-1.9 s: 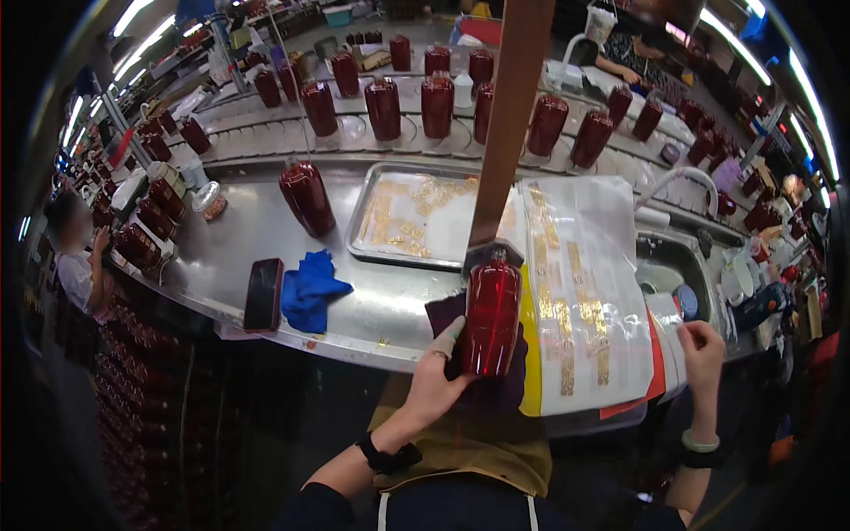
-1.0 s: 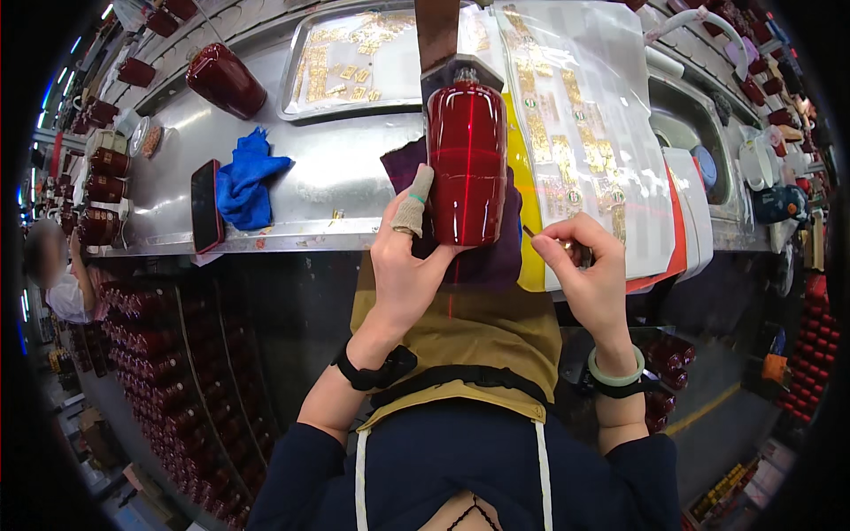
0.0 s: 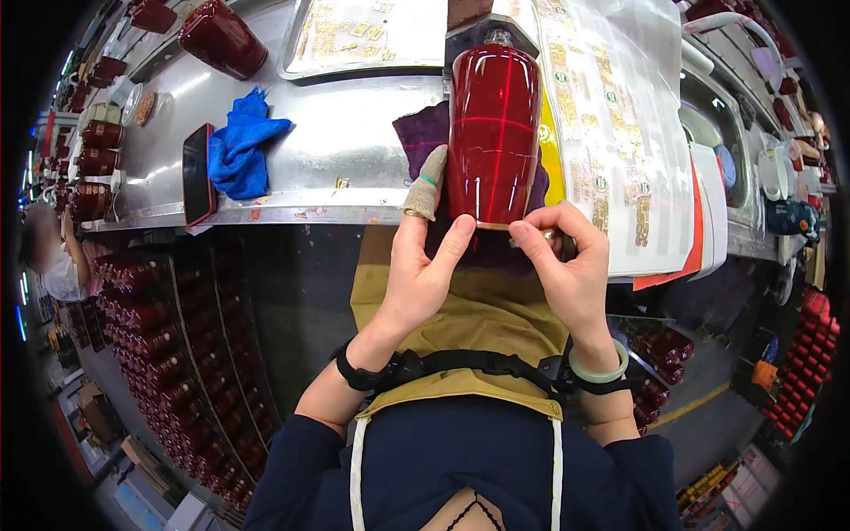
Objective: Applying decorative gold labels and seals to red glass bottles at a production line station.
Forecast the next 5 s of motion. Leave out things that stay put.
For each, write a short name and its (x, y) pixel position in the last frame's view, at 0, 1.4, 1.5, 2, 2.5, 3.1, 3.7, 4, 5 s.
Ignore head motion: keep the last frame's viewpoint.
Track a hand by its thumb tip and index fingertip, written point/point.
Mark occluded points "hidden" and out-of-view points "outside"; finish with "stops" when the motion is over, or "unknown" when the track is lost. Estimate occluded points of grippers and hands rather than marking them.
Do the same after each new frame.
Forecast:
thin gold strip: (493, 226) (488, 226) (489, 226) (491, 225) (480, 224) (488, 225) (508, 230) stops
dark scraper card: (559, 243) (557, 246) (557, 245) (554, 244) (554, 243) (554, 242) (595, 251) (594, 243) (584, 240)
left hand: (467, 219)/(438, 156) (457, 211)/(438, 156) (464, 215)/(439, 157) (470, 214)/(441, 158) (486, 252)/(488, 221) (453, 226)/(463, 213) (459, 217)/(463, 213) stops
right hand: (511, 230)/(520, 232) (513, 224)/(522, 234) (512, 224)/(520, 234) (506, 227)/(525, 234) (506, 225)/(524, 232) (507, 226)/(525, 233) (544, 237)/(554, 237) (549, 232)/(561, 233) (539, 232)/(550, 233)

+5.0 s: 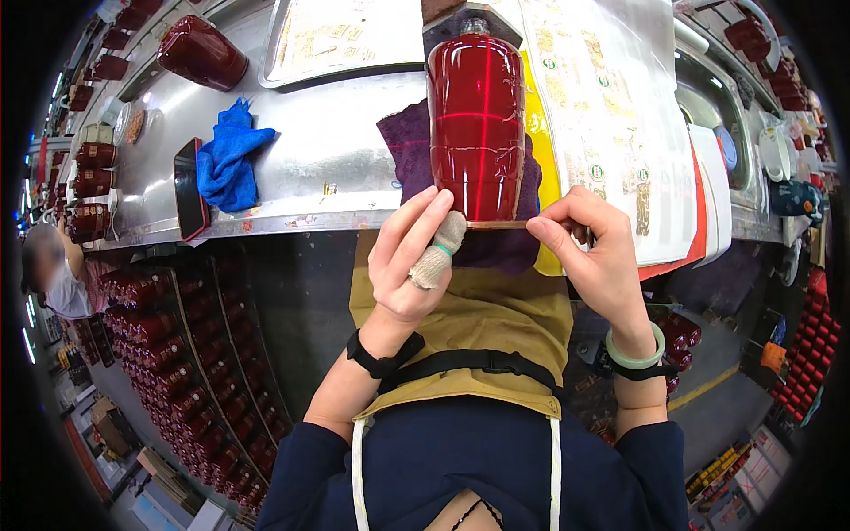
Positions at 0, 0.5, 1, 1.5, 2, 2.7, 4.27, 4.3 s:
left hand: (450, 219)/(450, 207) (460, 214)/(445, 195) (454, 222)/(460, 216) (451, 216)/(445, 204) (466, 225)/(471, 210) (455, 223)/(460, 202) stops

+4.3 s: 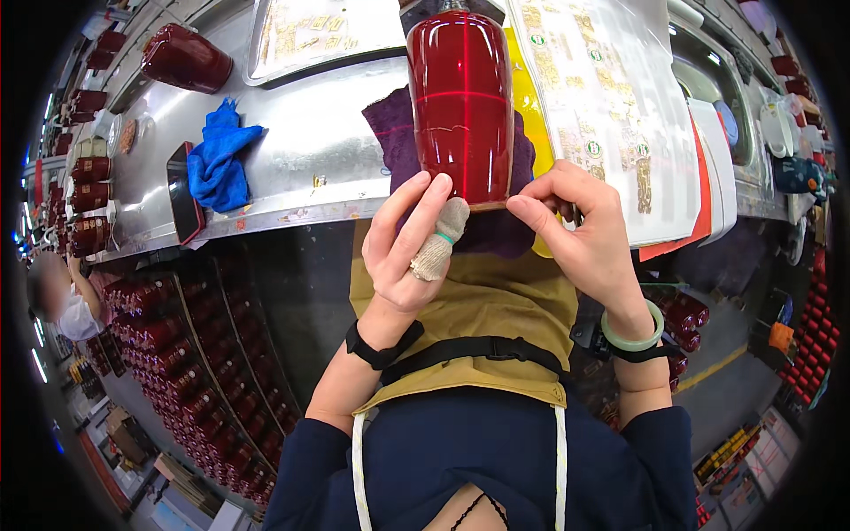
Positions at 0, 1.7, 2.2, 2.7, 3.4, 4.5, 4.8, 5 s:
thin gold strip: (487, 206) (482, 206) (472, 207) (463, 207) (460, 206) (473, 203) (454, 202) (455, 202)
dark scraper card: (568, 212) (560, 209) (560, 209) (539, 204) (562, 190) (507, 236) stops
left hand: (447, 207)/(446, 189) (451, 204)/(449, 184) (464, 209)/(469, 191) (442, 199)/(439, 183) (470, 208)/(446, 181) (448, 194)/(466, 135) (444, 200)/(424, 138) (460, 190)/(479, 141)
right hand: (514, 205)/(526, 208) (505, 203)/(520, 204) (503, 207)/(519, 205) (479, 202)/(508, 195) (586, 165)/(570, 147) (504, 198)/(505, 189) stops

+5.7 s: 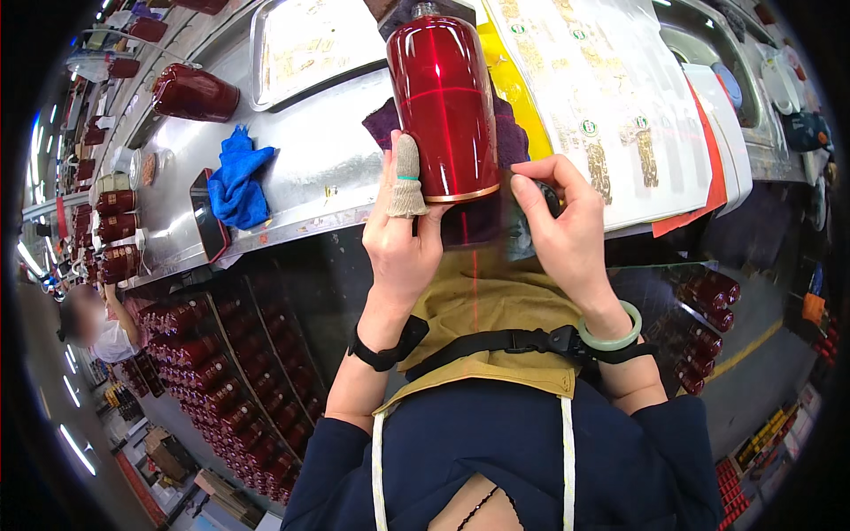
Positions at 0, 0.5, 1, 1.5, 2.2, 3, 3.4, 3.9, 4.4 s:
dark scraper card: (526, 216) (516, 224) (570, 161) hidden hidden hidden hidden hidden hidden
gold label with green seal: (578, 35) (578, 35) (578, 35) (578, 35) (578, 35) (610, 19) (646, 24) (593, 85) (538, 119)
left hand: (437, 195)/(411, 147) (454, 189)/(415, 129) (457, 200)/(405, 132) (454, 200)/(415, 123) (445, 206)/(409, 134) (440, 209)/(405, 135) (459, 195)/(403, 121) (464, 196)/(406, 118) (459, 211)/(402, 126)
right hand: (516, 181)/(518, 176) (509, 185)/(511, 177) (569, 128)/(562, 118) (600, 18)/(571, 2) (688, 32)/(682, 36) (630, 26)/(651, 20) (669, 31)/(683, 42) (633, 66)/(641, 78) (555, 95)/(570, 102)

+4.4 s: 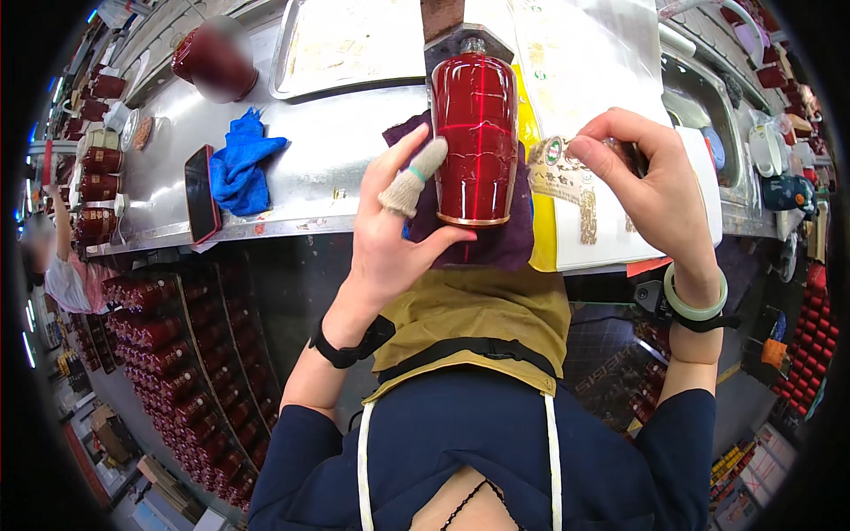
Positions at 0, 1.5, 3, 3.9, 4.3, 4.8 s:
thin gold strip: (474, 222) (477, 222) (483, 223) (499, 223) stops
dark scraper card: hidden (543, 228) (543, 229) (543, 263) (564, 252) (572, 224)
gold label with green seal: (563, 167) (613, 170) stops
left hand: (464, 232)/(432, 146) (450, 210)/(437, 152) (466, 221)/(432, 153) (462, 228)/(465, 214) (464, 219)/(469, 211) (460, 221)/(463, 205)
right hand: (575, 148)/(584, 154) (496, 220)/(519, 219) (497, 219)/(520, 211) (534, 192)/(520, 210) (581, 185)/(549, 198) (605, 188)/(574, 175)

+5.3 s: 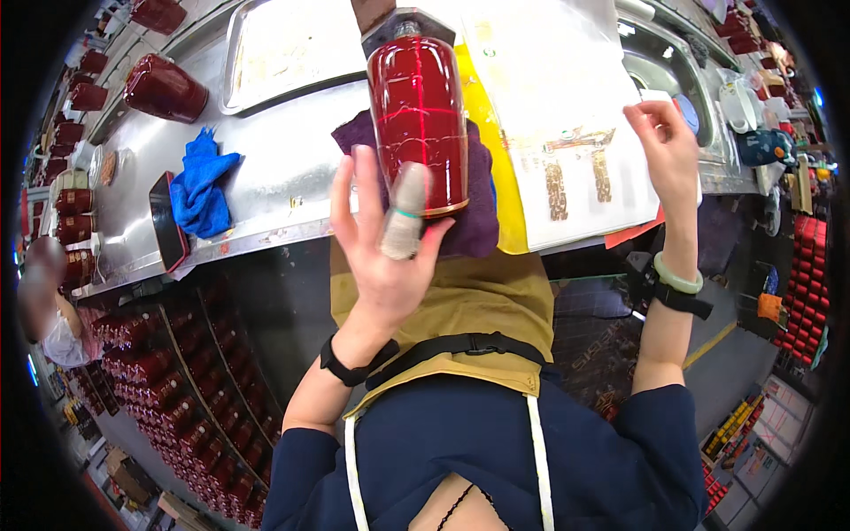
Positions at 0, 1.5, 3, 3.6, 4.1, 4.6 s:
dark scraper card: (663, 133) (669, 160) (537, 165) hidden hidden outside
gold label with green seal: (580, 139) (553, 165) (440, 176) (394, 71) (376, 34) outside
left hand: (439, 219)/(405, 164) (442, 209)/(388, 105) (390, 178)/(381, 124) (343, 144)/(340, 117) (333, 146)/(334, 130) (310, 94)/(308, 52)
right hand: (630, 116)/(632, 110) (591, 160)/(587, 166) (481, 176)/(492, 171) outside (387, 14)/(408, 7) outside

